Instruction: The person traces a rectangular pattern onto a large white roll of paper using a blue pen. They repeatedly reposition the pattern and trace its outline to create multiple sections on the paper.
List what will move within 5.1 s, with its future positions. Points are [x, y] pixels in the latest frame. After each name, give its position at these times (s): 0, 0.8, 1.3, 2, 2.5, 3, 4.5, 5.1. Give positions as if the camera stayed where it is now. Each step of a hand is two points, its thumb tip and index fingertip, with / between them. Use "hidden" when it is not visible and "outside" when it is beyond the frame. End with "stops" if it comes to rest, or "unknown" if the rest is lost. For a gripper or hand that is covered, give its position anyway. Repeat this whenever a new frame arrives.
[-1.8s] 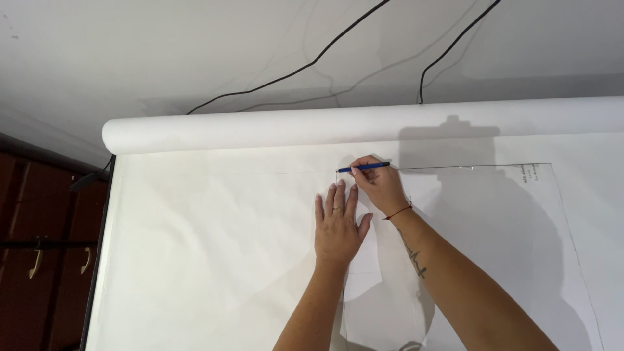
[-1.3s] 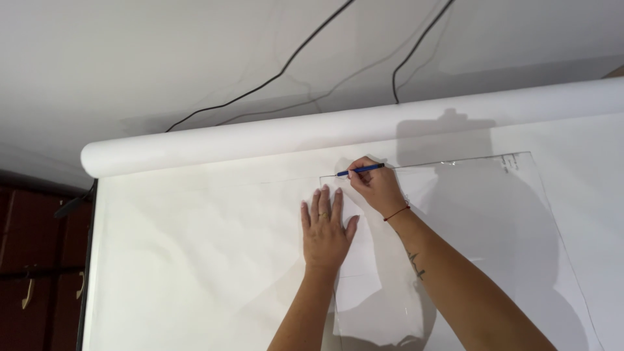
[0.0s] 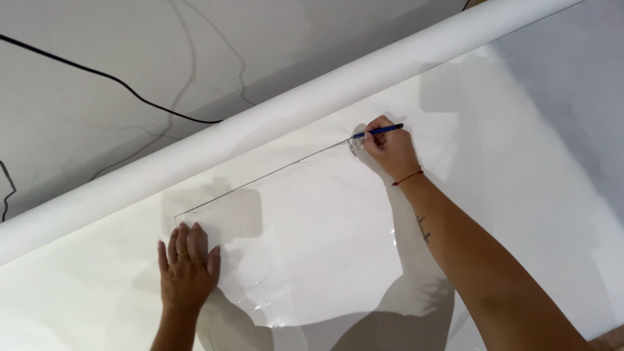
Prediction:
blue pencil: [377, 131] [382, 129] [408, 116] [417, 164] [477, 266] outside [484, 306] [479, 244]
left hand: [216, 249]/[195, 225] [380, 172]/[376, 164] [387, 166]/[377, 145] [388, 163]/[379, 142] [382, 158]/[378, 138] [381, 159]/[379, 139] outside outside
right hand: [369, 138]/[368, 136] [372, 135]/[372, 132] [396, 122]/[395, 119] [403, 164]/[406, 158] [464, 265]/[462, 255] outside [448, 306]/[475, 294] [467, 228]/[456, 225]

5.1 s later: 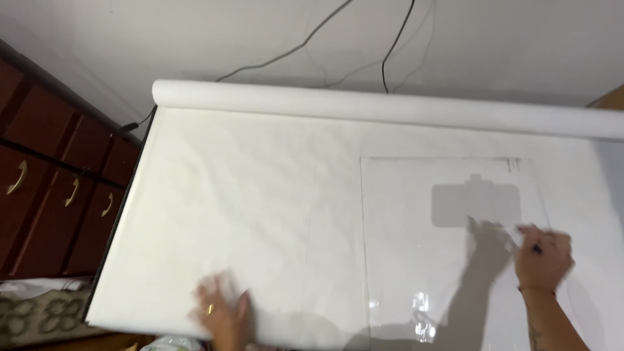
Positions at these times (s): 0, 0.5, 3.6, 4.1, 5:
blue pencil: [535, 248] [434, 112] hidden [560, 276] [577, 287]
clear plastic rectangular pattern: [456, 252] [456, 252] [456, 252] [505, 244] [520, 265]
large white paper roll: [395, 108] [357, 110] [526, 162] outside outside
left hand: [247, 293]/[215, 276] [194, 336]/[185, 337] [332, 280]/[314, 254] [406, 287]/[376, 254] [372, 303]/[358, 283]
right hand: [532, 232]/[521, 230] [409, 131]/[414, 96] [472, 142]/[479, 145] [557, 269]/[548, 262] [545, 294]/[563, 275]

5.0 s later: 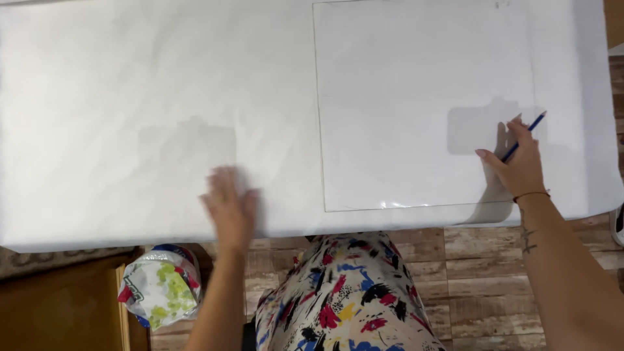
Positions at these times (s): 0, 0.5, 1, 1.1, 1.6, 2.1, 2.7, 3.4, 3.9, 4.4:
blue pencil: [523, 137] [547, 144] [554, 155] [557, 153] [558, 150] [562, 150] [566, 151] [561, 150] [552, 156] [551, 157]
clear plastic rectangular pattern: [427, 102] [420, 98] [412, 103] [411, 100] [410, 100] [418, 96] [428, 107] [427, 107] [422, 110] [422, 110]
left hand: [256, 194]/[236, 172] [383, 202]/[376, 172] [368, 197]/[366, 171] [364, 198]/[366, 173] [378, 197]/[371, 175] [382, 198]/[376, 176] [383, 200]/[377, 182] [381, 200]/[376, 183] [338, 123]/[335, 105] [320, 61]/[318, 33]
right hand: [481, 153]/[509, 126] [506, 168]/[529, 139] [514, 174]/[532, 150] [516, 173]/[534, 152] [521, 171]/[537, 148] [525, 173]/[539, 149] [530, 175]/[542, 151] [527, 171]/[536, 149] [523, 170]/[521, 154] [522, 173]/[521, 158]

